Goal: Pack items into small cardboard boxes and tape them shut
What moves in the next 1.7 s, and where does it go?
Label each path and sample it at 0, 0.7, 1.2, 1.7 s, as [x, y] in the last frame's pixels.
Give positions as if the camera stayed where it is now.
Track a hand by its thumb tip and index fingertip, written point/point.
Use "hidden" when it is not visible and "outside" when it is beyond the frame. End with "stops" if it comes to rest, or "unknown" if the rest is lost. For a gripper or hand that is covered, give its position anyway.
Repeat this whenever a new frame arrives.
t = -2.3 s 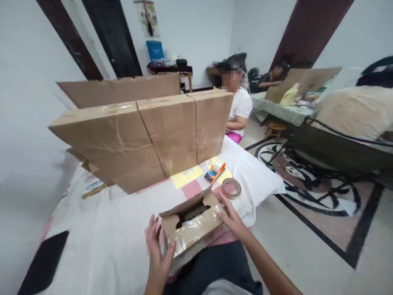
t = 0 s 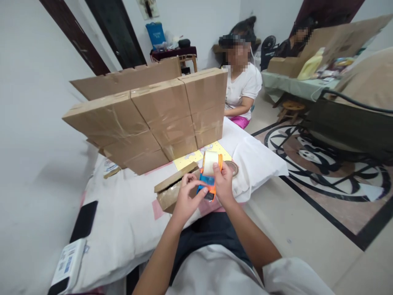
orange and blue tape dispenser: [210, 174] [212, 195] [220, 193] [222, 199]
left hand: [206, 187]/[207, 185] [210, 222]/[202, 205] [217, 230]/[211, 218] [218, 238]/[212, 226]
right hand: [216, 162]/[211, 165] [227, 182]/[218, 186] [223, 177]/[223, 183] [229, 189]/[224, 182]

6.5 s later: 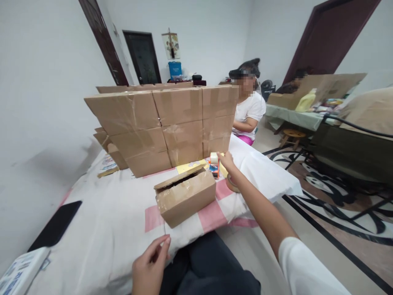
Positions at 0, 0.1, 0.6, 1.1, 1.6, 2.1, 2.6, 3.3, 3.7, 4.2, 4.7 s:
small taped cardboard box: [186, 196] [186, 196] [186, 196] [182, 192] [181, 190] [183, 187] [160, 190] [150, 190] [149, 189] [150, 188] [152, 197]
orange and blue tape dispenser: [215, 165] [212, 162] [212, 162] [212, 162] [212, 162] [212, 162] [213, 164] [227, 160] [234, 158] stops
strip of clear tape: [165, 229] [164, 223] [182, 221] [190, 183] [183, 183] [188, 179] hidden hidden hidden hidden hidden
left hand: [169, 239]/[167, 239] [168, 232]/[169, 231] [179, 225]/[176, 212] [186, 205]/[182, 181] [185, 205]/[189, 188] [187, 203]/[192, 191] [167, 203]/[167, 185] [162, 203]/[158, 187] [161, 203]/[159, 186] [161, 203]/[158, 185] [157, 217]/[157, 198]
right hand: [217, 151]/[218, 153] [221, 153]/[221, 154] [183, 219]/[183, 223] [190, 180]/[191, 183] [187, 182]/[190, 185] [196, 176]/[198, 167] [211, 160]/[218, 155] unknown

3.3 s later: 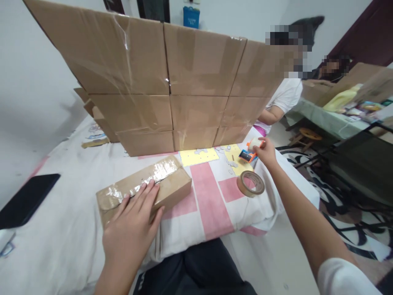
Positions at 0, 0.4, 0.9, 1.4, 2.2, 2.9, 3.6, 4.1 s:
small taped cardboard box: [146, 189] [145, 189] [146, 188] [148, 203] [160, 200] [158, 203] [150, 212] [146, 213]
orange and blue tape dispenser: [244, 156] [252, 155] stops
small gray paper scrap: hidden hidden hidden [201, 186] [190, 198] [186, 205] hidden hidden
left hand: [160, 206]/[158, 184] [160, 206]/[158, 183] [159, 206]/[158, 183] [152, 228]/[155, 202] [153, 222]/[159, 203] [159, 231]/[156, 209] [171, 231]/[156, 227] [174, 230]/[161, 233]

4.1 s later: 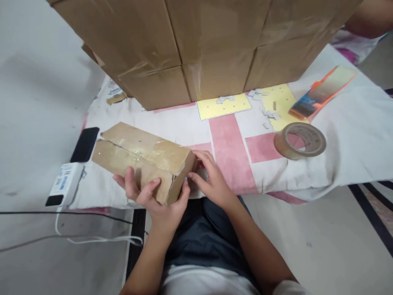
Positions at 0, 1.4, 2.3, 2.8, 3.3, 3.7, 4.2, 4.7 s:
small taped cardboard box: [146, 160] [145, 157] [148, 156] [152, 154] outside outside [376, 59] [372, 56]
left hand: [186, 181]/[164, 181] [185, 181]/[155, 180] [185, 186]/[155, 179] [188, 190]/[156, 187] unknown
right hand: [191, 172]/[188, 151] [189, 174]/[189, 149] [187, 176]/[188, 152] [186, 183]/[195, 154] unknown

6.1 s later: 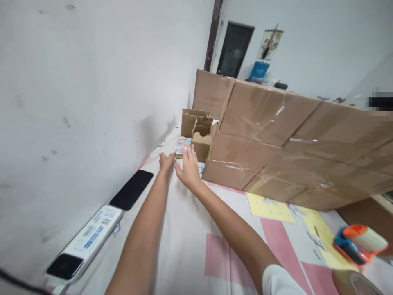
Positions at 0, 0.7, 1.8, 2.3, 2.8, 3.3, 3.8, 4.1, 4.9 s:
small brown cardboard box: [203, 138] [193, 130] outside hidden outside outside outside outside outside
colorful cartoon pouch: [182, 147] [177, 148] hidden hidden hidden outside outside outside outside
left hand: [174, 150]/[170, 149] [180, 148]/[180, 147] unknown
right hand: [178, 162]/[181, 147] [180, 145]/[182, 140] outside/[256, 260] outside outside outside outside outside outside/[382, 286]

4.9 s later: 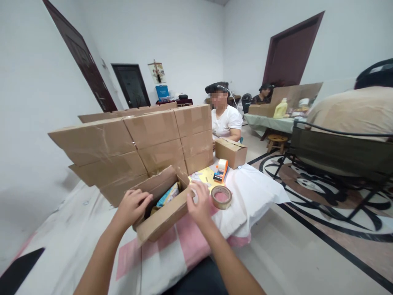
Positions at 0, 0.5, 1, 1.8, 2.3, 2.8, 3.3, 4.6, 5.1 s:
orange and blue tape dispenser: [220, 170] [220, 170] [220, 170] [220, 170] [218, 170] [204, 180] [204, 197] hidden [207, 198]
small brown cardboard box: [162, 205] [157, 211] [158, 215] [160, 211] [161, 210] [154, 218] stops
left hand: [152, 198]/[151, 203] [135, 202]/[124, 186] [130, 208]/[136, 196] [156, 218]/[155, 207] [156, 219]/[155, 207] [193, 203]/[190, 194] [204, 211]/[206, 220] [199, 231]/[194, 245] [196, 229]/[190, 245]
right hand: [188, 195]/[186, 187] [187, 189]/[178, 186] [187, 200]/[181, 186] [187, 186]/[187, 180] [217, 165]/[218, 167] [205, 178]/[200, 176] [211, 192]/[205, 200] unknown

